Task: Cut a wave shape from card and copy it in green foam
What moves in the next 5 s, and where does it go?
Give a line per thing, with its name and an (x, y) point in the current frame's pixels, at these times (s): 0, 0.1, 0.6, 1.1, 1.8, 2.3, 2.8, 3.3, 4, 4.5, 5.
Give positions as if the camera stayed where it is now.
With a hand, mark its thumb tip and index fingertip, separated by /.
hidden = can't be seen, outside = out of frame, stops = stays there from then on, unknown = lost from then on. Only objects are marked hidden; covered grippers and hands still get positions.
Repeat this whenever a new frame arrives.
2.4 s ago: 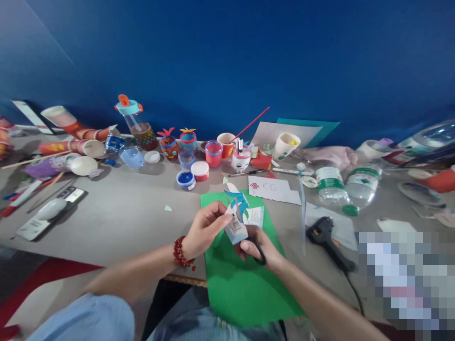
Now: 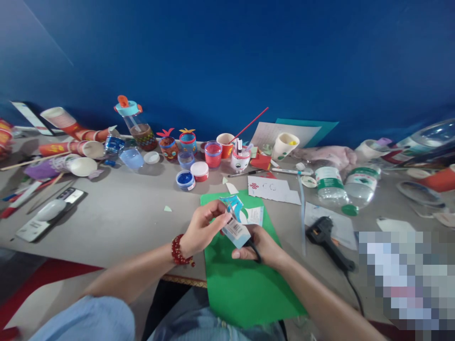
light blue card piece with barcode: (237, 231) (237, 233) (242, 231) (244, 232) (244, 231) (245, 232) (243, 233) (245, 232) (247, 232) stops
black-handled scissors: (247, 245) (247, 246) (244, 245) (244, 245) (239, 241) (238, 240) (237, 242) (238, 241) (236, 240) stops
right hand: (233, 256)/(234, 247) (233, 257)/(231, 244) (229, 255)/(230, 240) (232, 256)/(229, 239) (230, 244)/(227, 237) (229, 245)/(230, 238) (229, 245)/(226, 238) stops

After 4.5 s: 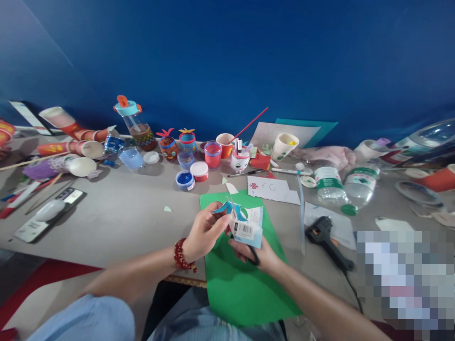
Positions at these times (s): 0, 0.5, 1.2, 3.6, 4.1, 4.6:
black-handled scissors: (236, 239) (235, 237) (234, 236) (236, 231) (236, 229) hidden

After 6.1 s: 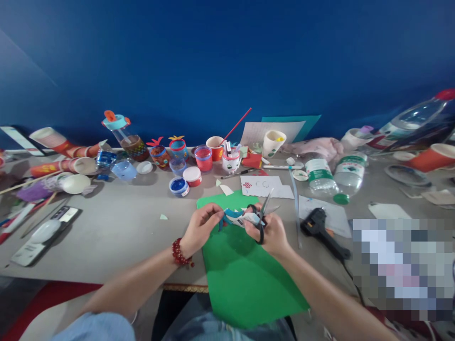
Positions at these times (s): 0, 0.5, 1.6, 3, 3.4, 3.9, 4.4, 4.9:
blue wave-shaped card cutout: (227, 217) (227, 216) (223, 206) (222, 210) (223, 209) (229, 214) (232, 219) (233, 218)
light blue card piece with barcode: (247, 220) (248, 218) (246, 216) (270, 169) stops
black-handled scissors: (261, 218) (263, 216) (263, 206) (292, 170) (248, 201) (251, 202) (253, 204) (255, 201)
left hand: (224, 212)/(223, 219) (224, 213)/(224, 215) (221, 211)/(217, 210) (222, 216)/(216, 216) (223, 217)/(217, 216) (231, 221)/(224, 218) (228, 219)/(225, 223) (229, 220)/(226, 225)
right hand: (244, 222)/(248, 218) (245, 221)/(250, 216) (246, 214)/(253, 216) (275, 168)/(284, 167) (233, 208)/(236, 205) (233, 210)/(239, 208) (236, 210)/(241, 210) (237, 209)/(242, 208)

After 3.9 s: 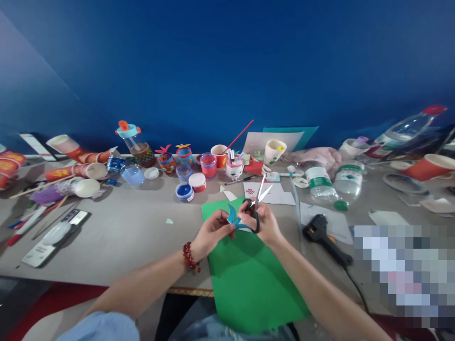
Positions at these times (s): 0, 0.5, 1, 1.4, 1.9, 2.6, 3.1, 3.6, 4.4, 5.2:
blue wave-shaped card cutout: (234, 218) (237, 223) (238, 222) (231, 215) (231, 218) (227, 214) (224, 211) (224, 208) (227, 215) hidden
black-handled scissors: (255, 206) (255, 204) (251, 200) (247, 203) (245, 206) (269, 208) (259, 223) (254, 230) stops
white marker with teal tip: (285, 174) (285, 174) (285, 174) (285, 174) (285, 174) (285, 174) (285, 174) (286, 171) (289, 167) (243, 197)
left hand: (236, 224)/(229, 222) (233, 222)/(230, 226) (234, 224)/(231, 228) (227, 217)/(226, 222) (225, 214)/(221, 216) (224, 214)/(222, 217) (220, 210)/(219, 214) (218, 208)/(216, 211) (223, 213)/(222, 215) (221, 209)/(220, 207)
right hand: (238, 214)/(243, 212) (241, 214)/(245, 214) (241, 213)/(246, 213) (240, 218)/(243, 213) (239, 219)/(241, 216) (260, 212)/(272, 204) (261, 218)/(266, 211) (290, 173)/(285, 171) (288, 170)/(289, 169) (232, 196)/(233, 199)

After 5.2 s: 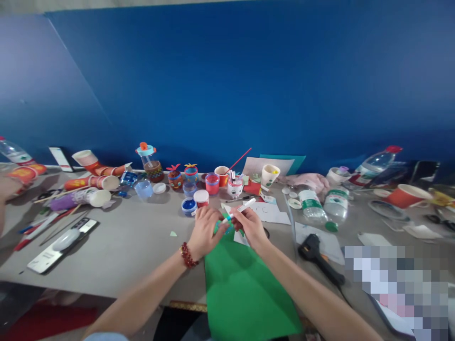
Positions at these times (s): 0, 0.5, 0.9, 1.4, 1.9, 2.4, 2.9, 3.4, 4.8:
blue wave-shaped card cutout: hidden hidden (223, 229) (223, 229) (224, 227) (212, 206) (213, 210) (224, 220) (221, 217)
white marker with teal tip: (243, 207) (249, 204) (263, 211) (257, 226) (250, 225) (231, 218) (246, 218) (248, 226) (248, 225)
white marker cap: (225, 222) (229, 221) hidden hidden hidden (200, 241) (200, 241) hidden hidden
left hand: (223, 222)/(222, 220) (227, 220)/(220, 238) (215, 213)/(216, 214) (219, 231)/(222, 224) (220, 230)/(221, 225) (213, 211)/(210, 210) (214, 213)/(212, 212) (224, 223)/(222, 223) (221, 221)/(218, 223)
right hand: (233, 210)/(234, 214) (247, 197)/(246, 209) (252, 208)/(247, 207) (246, 219)/(241, 217) (242, 222)/(237, 216) (233, 213)/(225, 208) (235, 214)/(233, 210) (235, 224)/(236, 217) (233, 219)/(238, 214)

